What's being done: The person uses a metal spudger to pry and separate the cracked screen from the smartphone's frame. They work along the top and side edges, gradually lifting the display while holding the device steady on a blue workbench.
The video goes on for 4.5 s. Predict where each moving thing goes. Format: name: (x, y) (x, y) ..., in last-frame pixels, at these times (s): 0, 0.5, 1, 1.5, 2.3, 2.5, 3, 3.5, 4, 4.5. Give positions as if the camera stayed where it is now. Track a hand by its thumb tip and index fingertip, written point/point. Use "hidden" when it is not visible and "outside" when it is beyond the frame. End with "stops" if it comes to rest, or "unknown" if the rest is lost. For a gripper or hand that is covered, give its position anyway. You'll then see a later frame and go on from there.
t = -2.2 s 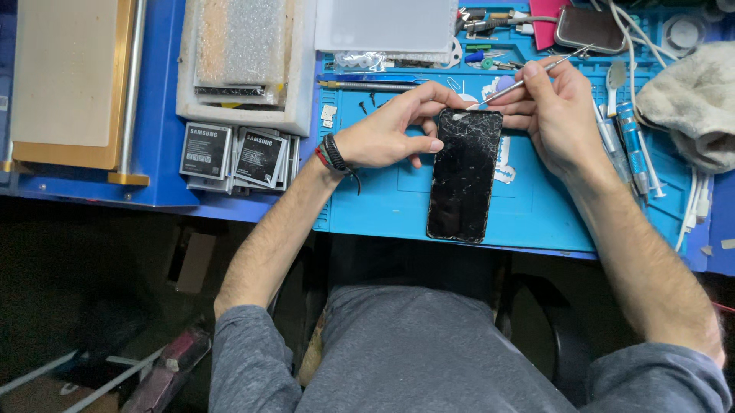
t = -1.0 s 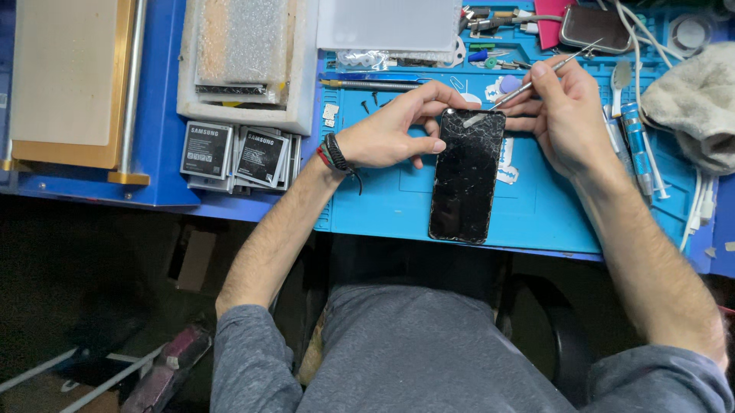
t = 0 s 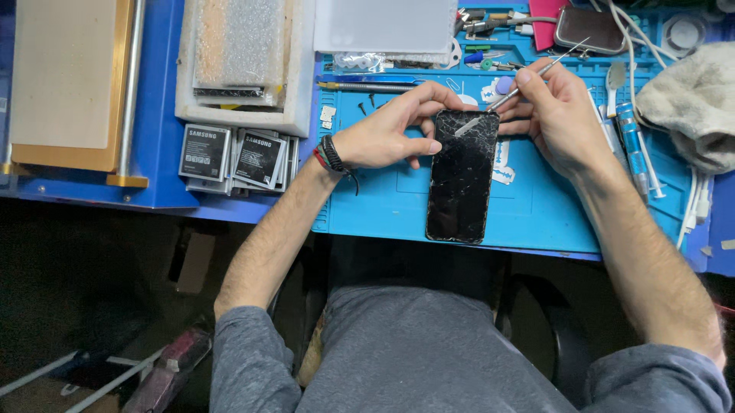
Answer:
metal spudger: (521, 87) (522, 86) (524, 86) (540, 85) (534, 88) (533, 89) (537, 87) (538, 89) (542, 84) (538, 89)
left hand: (441, 148)/(461, 113) (457, 146)/(469, 105) (455, 155)/(469, 112) (455, 155)/(467, 110) (460, 159)/(480, 103) (458, 157)/(478, 107) (455, 158)/(470, 109) (462, 166)/(472, 111) stops
right hand: (519, 71)/(516, 82) (518, 71)/(514, 84) (527, 69)/(519, 83) (538, 68)/(530, 82) (533, 70)/(526, 86) (531, 70)/(523, 87) (534, 71)/(526, 86) (535, 72)/(528, 87) (540, 69)/(530, 85) (532, 74)/(529, 90)

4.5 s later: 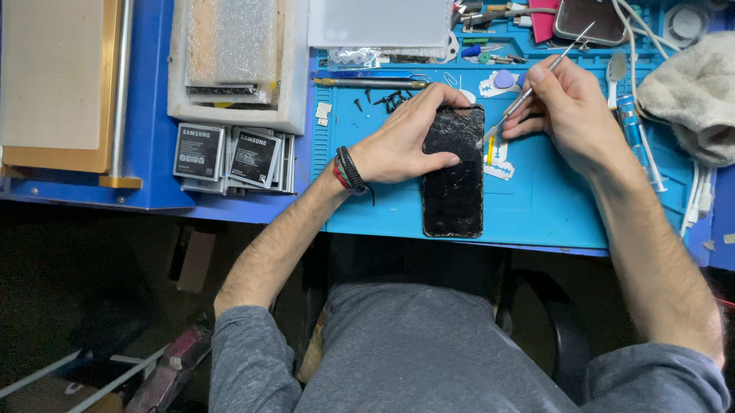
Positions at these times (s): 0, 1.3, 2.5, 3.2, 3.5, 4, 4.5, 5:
metal spudger: (536, 83) (530, 83) (526, 82) stops
right hand: (530, 67)/(528, 84) (523, 67)/(519, 85) (518, 68)/(514, 85) (514, 70)/(509, 88) (512, 72)/(502, 87) (509, 73)/(503, 88) (508, 77)/(498, 88) (518, 70)/(511, 90)

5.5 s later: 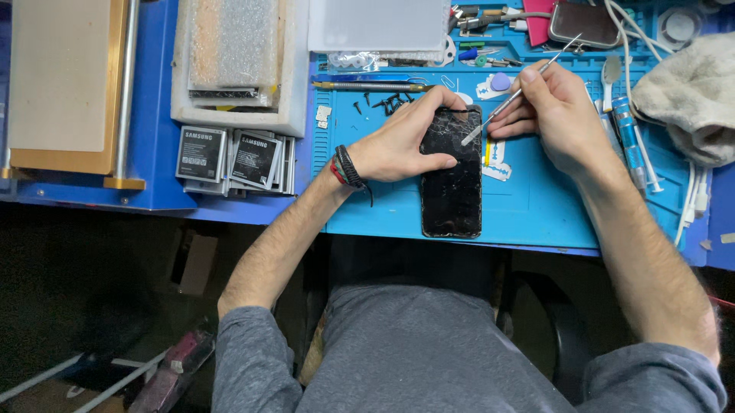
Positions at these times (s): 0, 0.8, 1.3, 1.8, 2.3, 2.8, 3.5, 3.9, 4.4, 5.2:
left hand: (457, 163)/(461, 110) (456, 164)/(458, 113) (456, 163)/(460, 111) (462, 169)/(481, 102) (470, 177)/(468, 117) (465, 189)/(472, 120) (466, 187)/(472, 121) (464, 186)/(471, 120) stops
right hand: (522, 69)/(513, 89) (522, 70)/(519, 89) (516, 74)/(511, 92) (519, 73)/(515, 93) (518, 73)/(514, 89) (524, 66)/(518, 85) (511, 79)/(503, 103) (508, 81)/(499, 111) (507, 81)/(500, 105) (512, 79)/(506, 100)

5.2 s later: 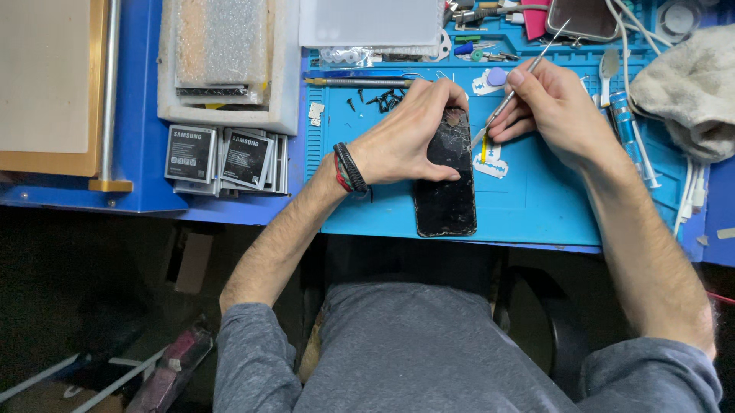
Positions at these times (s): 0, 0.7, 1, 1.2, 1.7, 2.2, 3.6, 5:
left hand: (460, 184)/(461, 115) (458, 190)/(462, 112) (446, 190)/(444, 78) (442, 189)/(442, 100) (450, 185)/(446, 107) (448, 186)/(449, 117) (449, 184)/(440, 119) (450, 183)/(446, 120)
right hand: (508, 73)/(502, 95) (509, 71)/(504, 84) (512, 68)/(510, 84) (513, 70)/(511, 85) (514, 68)/(511, 86) (514, 67)/(513, 84) (516, 66)/(506, 84) (505, 69)/(498, 84)

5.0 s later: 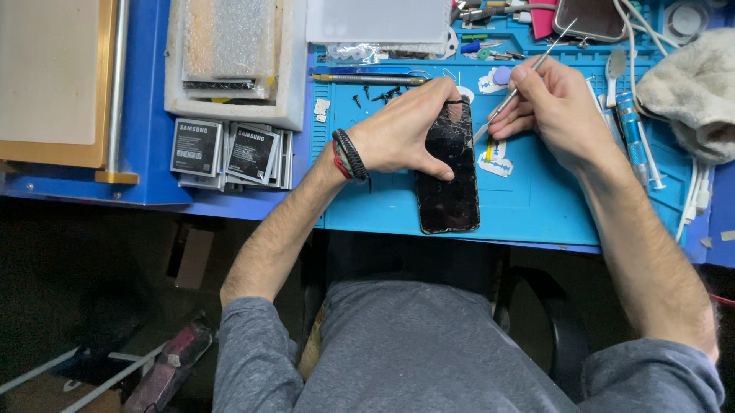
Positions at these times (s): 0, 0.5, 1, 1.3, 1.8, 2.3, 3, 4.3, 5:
right hand: (512, 68)/(504, 83) (503, 76)/(498, 92) (506, 72)/(501, 88) (497, 74)/(498, 97) (497, 76)/(489, 115) (499, 77)/(493, 109) (510, 69)/(505, 85) (507, 67)/(499, 82) (495, 77)/(489, 96)

